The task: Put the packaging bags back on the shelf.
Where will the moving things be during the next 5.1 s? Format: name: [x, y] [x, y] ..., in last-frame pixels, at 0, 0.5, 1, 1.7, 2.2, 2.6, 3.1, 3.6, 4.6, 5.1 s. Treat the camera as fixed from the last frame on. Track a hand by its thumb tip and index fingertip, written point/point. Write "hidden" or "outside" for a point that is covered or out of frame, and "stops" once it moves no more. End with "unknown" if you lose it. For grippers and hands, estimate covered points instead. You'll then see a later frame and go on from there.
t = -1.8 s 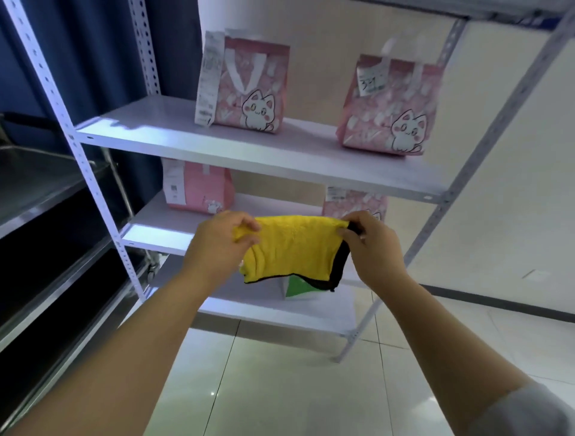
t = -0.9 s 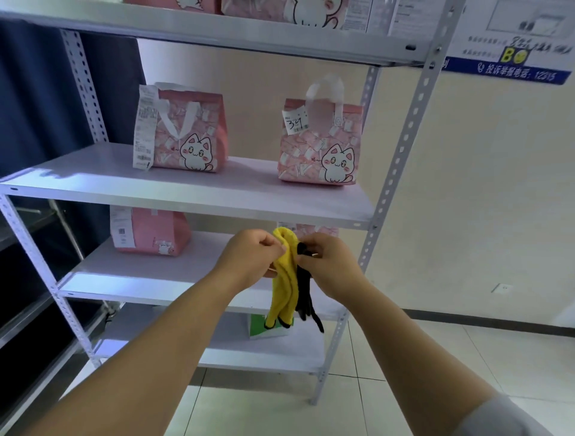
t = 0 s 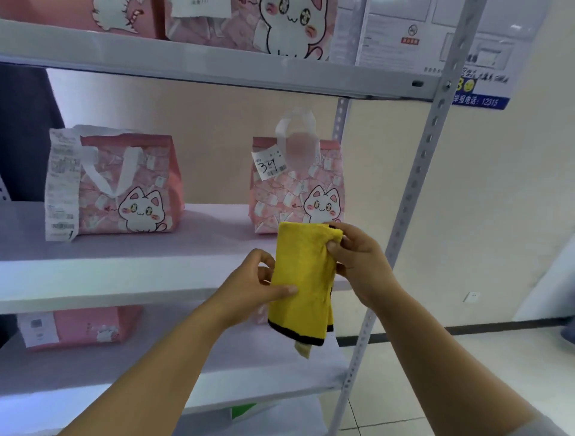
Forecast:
yellow cloth with black trim: [304, 280] [325, 261] [346, 254] [335, 235] [335, 235] [335, 235] [335, 235] [335, 235] hidden hidden
pink patterned cat bag, receipt 046: [252, 25] [252, 25] [252, 25] [252, 25] [252, 25] [252, 25] outside outside outside [314, 2]
left hand: [300, 289]/[278, 269] [323, 252]/[312, 245] [346, 258]/[333, 242] [294, 223]/[285, 217] [213, 144]/[211, 135] [179, 24]/[176, 12] [201, 15]/outside [207, 5]/outside outside outside
right hand: [327, 242]/[320, 228] [342, 250]/[355, 223] [352, 238]/[344, 234] [318, 200]/[314, 198] [259, 116]/[257, 119] [279, 14]/[279, 19] [310, 29]/[338, 3] [310, 25]/[318, 22] [330, 19]/[352, 7] outside

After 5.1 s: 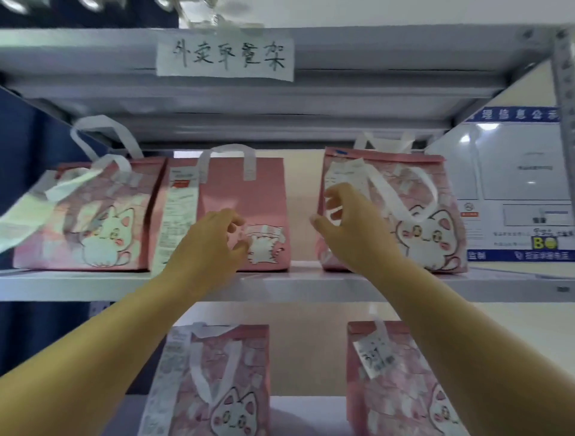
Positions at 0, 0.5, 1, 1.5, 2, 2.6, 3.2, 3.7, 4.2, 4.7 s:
plain pink bag, receipt marked 2: [225, 214] [229, 215] [247, 216] stops
pink patterned cat bag, long receipt marked 3: [90, 216] [90, 216] [90, 216] [90, 216] [93, 216] [103, 218] [92, 215] [89, 231] stops
left hand: [251, 236]/[245, 220] [179, 231]/[162, 202] [199, 229]/[183, 205] [148, 229]/[144, 214] [36, 231]/[33, 215] [59, 234]/[40, 200] [54, 233]/[36, 203] [8, 261]/[6, 237] outside/[144, 427] [161, 421]/[150, 396]
right hand: [311, 212]/[322, 190] [280, 237]/[280, 206] [309, 233]/[300, 218] [206, 207]/[210, 191] [112, 232]/[122, 205] [125, 238]/[130, 202] [131, 237]/[136, 213] [56, 253]/[76, 241] [205, 415]/[212, 416] [258, 421]/[283, 386]

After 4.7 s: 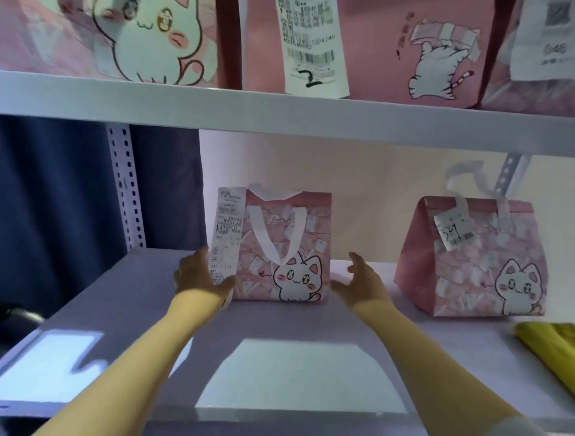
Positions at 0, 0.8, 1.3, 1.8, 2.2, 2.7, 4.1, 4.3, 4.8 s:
pink patterned cat bag, long receipt marked 1: [274, 245] [238, 263] [183, 269] [173, 268] stops
pink patterned cat bag, handwritten 3-9 label: [474, 257] [474, 257] [474, 257] [474, 257] [474, 257] [474, 257] [378, 278] [354, 276] [344, 270]
left hand: [233, 276]/[214, 253] [187, 303]/[172, 281] [122, 308]/[110, 275] [109, 291]/[88, 260] [289, 298]/[286, 289] [466, 297]/[450, 280] [336, 316]/[324, 284] [313, 318]/[290, 280] [295, 326]/[269, 288]
right hand: [330, 281]/[350, 253] [283, 304]/[293, 267] [217, 312]/[228, 280] [245, 299]/[255, 281] [356, 311]/[356, 309] [532, 299]/[535, 285] [430, 317]/[436, 293] [411, 321]/[419, 296] [417, 317]/[432, 293]

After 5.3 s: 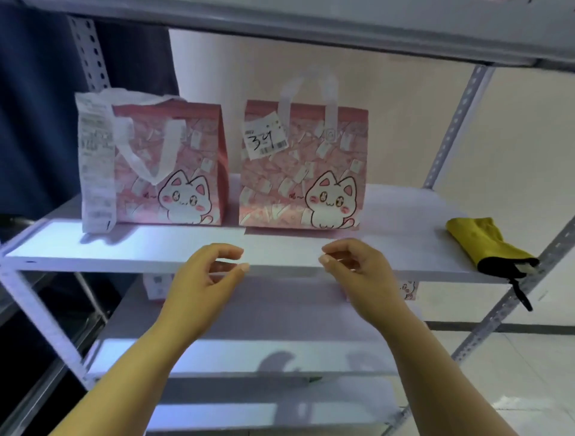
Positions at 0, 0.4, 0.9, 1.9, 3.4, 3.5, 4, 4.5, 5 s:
plain pink bag, receipt 366: [158, 287] [158, 287] [158, 287] [189, 267] [180, 267] stops
pink patterned cat bag, label J8022: [406, 290] [406, 290] [406, 290] [406, 290] [406, 290] [406, 290] [406, 290] [384, 287] [340, 276]
left hand: [244, 265]/[243, 254] [219, 366]/[220, 362] [161, 365]/[160, 362] [174, 298]/[151, 278] [257, 327]/[253, 324] [279, 330]/[275, 329] [357, 313]/[350, 302] [366, 299]/[358, 282] [321, 296]/[312, 284]
right hand: [323, 255]/[322, 251] [283, 341]/[284, 342] [232, 345]/[233, 348] [210, 307]/[211, 292] [297, 329]/[296, 330] [320, 329]/[318, 331] [400, 302]/[410, 293] [396, 295]/[407, 286] [363, 293]/[372, 289]

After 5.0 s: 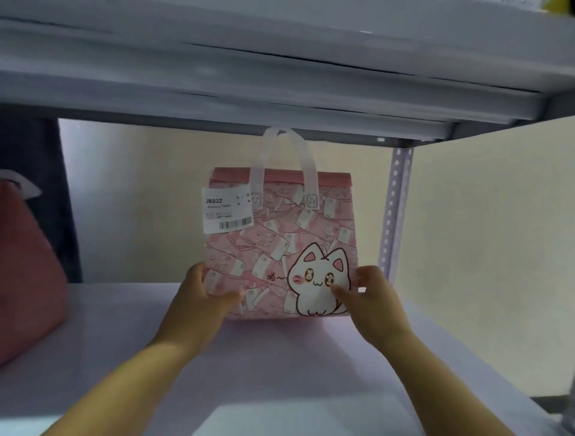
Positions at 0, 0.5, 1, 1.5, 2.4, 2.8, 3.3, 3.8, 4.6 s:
pink patterned cat bag, label J8022: [280, 244] [202, 262] [180, 266] [192, 272] [192, 272] [192, 272] hidden hidden hidden
left hand: [243, 288]/[225, 264] [93, 333]/[74, 295] [57, 343]/[27, 299] [9, 346]/outside outside outside outside outside outside
right hand: [334, 283]/[350, 274] [225, 325]/[245, 315] [179, 338]/[203, 319] [166, 312]/[185, 296] outside outside outside outside outside

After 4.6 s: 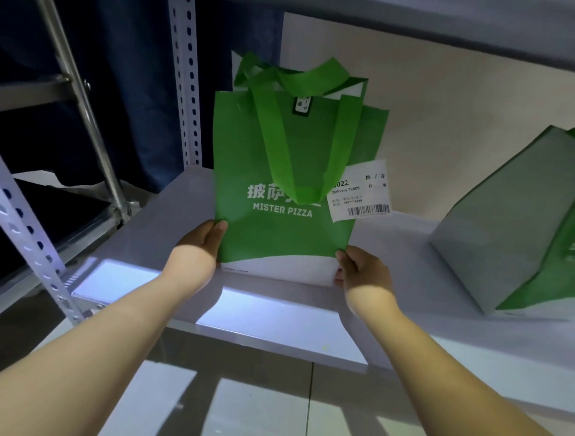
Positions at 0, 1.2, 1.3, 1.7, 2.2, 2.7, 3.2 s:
green Mister Pizza bag, label J8022: [292, 187] [250, 174] stops
green Mister Pizza bag, receipt marked 14: [512, 229] [512, 229] [512, 229] [512, 229] [531, 227] [503, 226] [433, 213]
left hand: [223, 220]/[231, 229] [289, 253]/[289, 248] [340, 262]/[341, 260] [521, 286]/[521, 278] [543, 303]/[526, 266] [488, 288]/[494, 262] [405, 270]/[405, 236]
right hand: [339, 251]/[333, 262] [389, 281]/[389, 276] [425, 291]/[420, 286] outside outside [572, 304]/outside [490, 296]/[504, 275]

